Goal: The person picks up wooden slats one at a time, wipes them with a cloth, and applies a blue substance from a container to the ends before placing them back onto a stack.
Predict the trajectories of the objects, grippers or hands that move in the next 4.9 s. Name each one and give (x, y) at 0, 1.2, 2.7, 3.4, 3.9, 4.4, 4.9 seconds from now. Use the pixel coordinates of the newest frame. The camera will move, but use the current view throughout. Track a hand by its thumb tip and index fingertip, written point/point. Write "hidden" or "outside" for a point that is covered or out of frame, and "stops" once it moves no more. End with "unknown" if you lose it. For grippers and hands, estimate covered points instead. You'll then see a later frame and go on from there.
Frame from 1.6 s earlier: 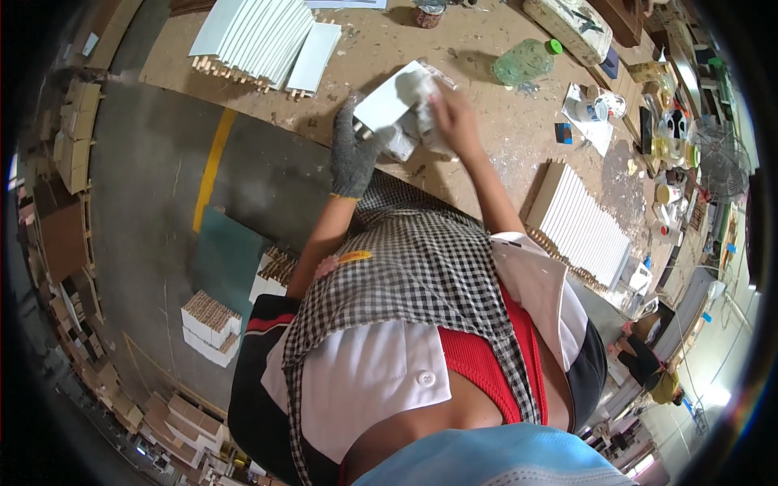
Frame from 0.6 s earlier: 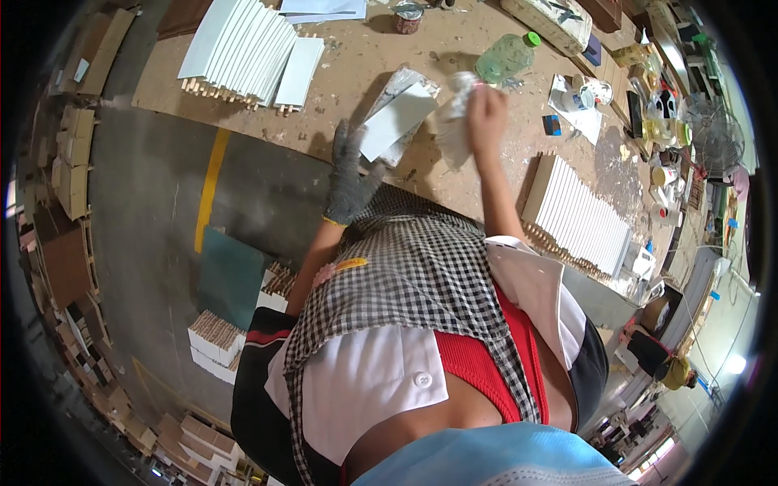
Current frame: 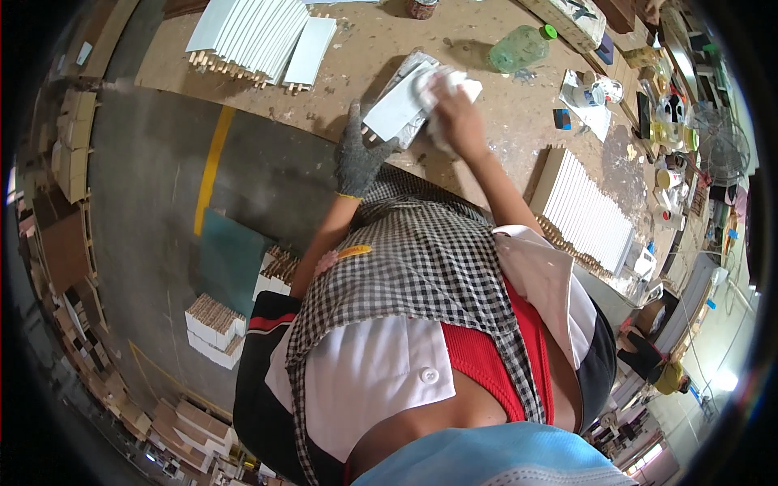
white wiping cloth: (442, 97) (492, 120) (498, 116) stops
small blue and black block: (562, 119) (562, 119) (450, 59) (451, 79) (387, 114) (412, 97) (470, 64)
white pegged wooden slats: (400, 103) (373, 106) (381, 91) (389, 91) stops
left hand: (395, 140)/(355, 103) (342, 127)/(347, 130) (355, 108)/(348, 99) (325, 98)/(357, 102) (356, 106)/(361, 110) (363, 108)/(360, 109) (361, 108)/(361, 108)
right hand: (438, 113)/(433, 91) (480, 83)/(477, 81) (443, 78)/(444, 55) (444, 100)/(449, 74) (407, 128)/(380, 110) (426, 111)/(400, 92) (466, 81)/(470, 58)

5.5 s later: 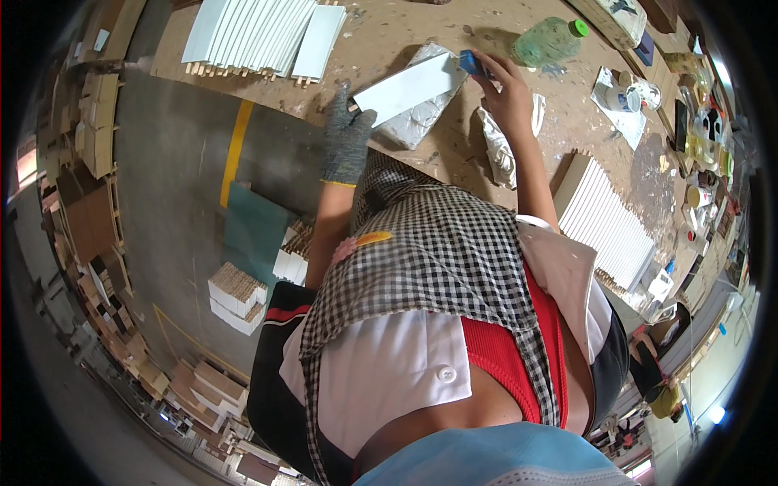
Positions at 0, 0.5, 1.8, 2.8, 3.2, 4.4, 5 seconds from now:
white wiping cloth: (504, 143) (504, 143) (504, 143) (500, 80) (513, 190) (529, 228) (520, 209)
small blue and black block: (472, 63) (424, 65) (571, 103) (588, 122) stops
white pegged wooden slats: (408, 89) (407, 92) (413, 93) (426, 88) (335, 37) (323, 41) (323, 41)
white pegged wooden slats: hidden hidden hidden hidden hidden (567, 173) (554, 158)
left hand: (374, 116)/(350, 86) (382, 116)/(357, 86) (343, 112)/(342, 106) (417, 126)/(378, 85) (344, 71)/(303, 52) (454, 122)/(459, 105) (502, 164)/(513, 148)
right hand: (476, 76)/(474, 53) (446, 77)/(422, 57) (563, 105)/(573, 93) (512, 57)/(511, 55) (517, 154)/(519, 166) (534, 189)/(567, 201) (532, 172)/(535, 191)

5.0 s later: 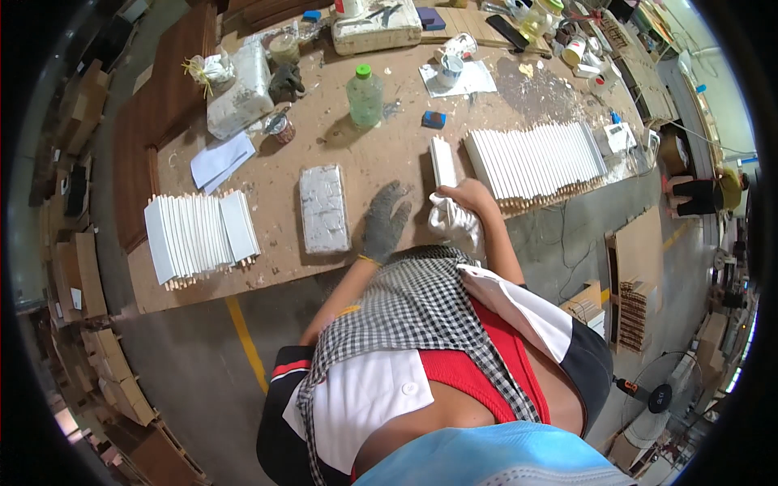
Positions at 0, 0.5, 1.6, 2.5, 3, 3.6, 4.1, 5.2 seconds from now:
white wiping cloth: (453, 222) (405, 218) (326, 220) (349, 175) (336, 169) (347, 197) (368, 153) (343, 131)
white pegged wooden slats: (444, 166) (317, 200) (319, 194) (321, 210) (327, 207) (331, 214) (331, 207) (318, 213)
left hand: (407, 208)/(403, 191) (324, 205)/(325, 198) (341, 240)/(307, 237) (334, 233)/(312, 233) (332, 230)/(320, 228) (351, 236)/(319, 227) (349, 238)/(303, 234) (312, 252)/(322, 242)
right hand: (437, 191)/(456, 200) (374, 198)/(376, 189) (326, 225)/(320, 222) (344, 168)/(340, 160) (332, 161)/(328, 152) (347, 200)/(333, 192) (364, 147)/(361, 144) (338, 114)/(339, 121)

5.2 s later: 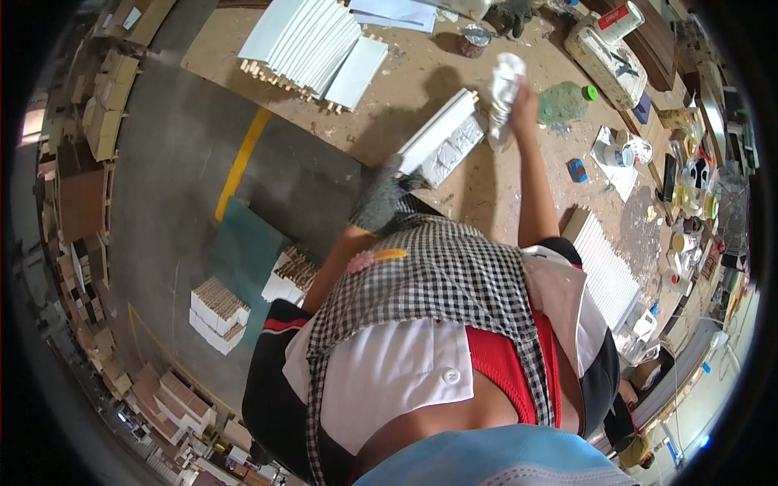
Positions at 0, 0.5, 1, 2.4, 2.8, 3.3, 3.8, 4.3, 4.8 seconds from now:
white wiping cloth: (503, 94) (505, 234) (527, 260) (475, 193) (491, 158) (470, 122) (523, 175) (537, 174) (537, 174)
small blue and black block: (577, 170) (577, 170) (577, 170) (577, 170) (577, 170) (577, 170) (577, 170) (489, 149) (456, 157)
white pegged wooden slats: (435, 132) (356, 71) stops
white pegged wooden slats: hidden hidden (574, 236) (450, 131) (452, 134) (444, 138) (443, 133) (453, 127) (450, 129)
left hand: (398, 155)/(410, 154) (356, 104)/(338, 85) (394, 127)/(388, 106) (415, 152)/(414, 136) (449, 167)/(434, 131) (442, 180)/(414, 141) (433, 173)/(412, 137) (443, 166)/(424, 127) (435, 167)/(420, 129)
right hand: (519, 82)/(510, 85) (513, 213)/(514, 219) (542, 247)/(571, 255) (478, 158)/(466, 161) (503, 148)/(506, 143) (482, 122)/(482, 124) (538, 153)/(536, 151) (491, 163)/(495, 141) (454, 172)/(447, 149)

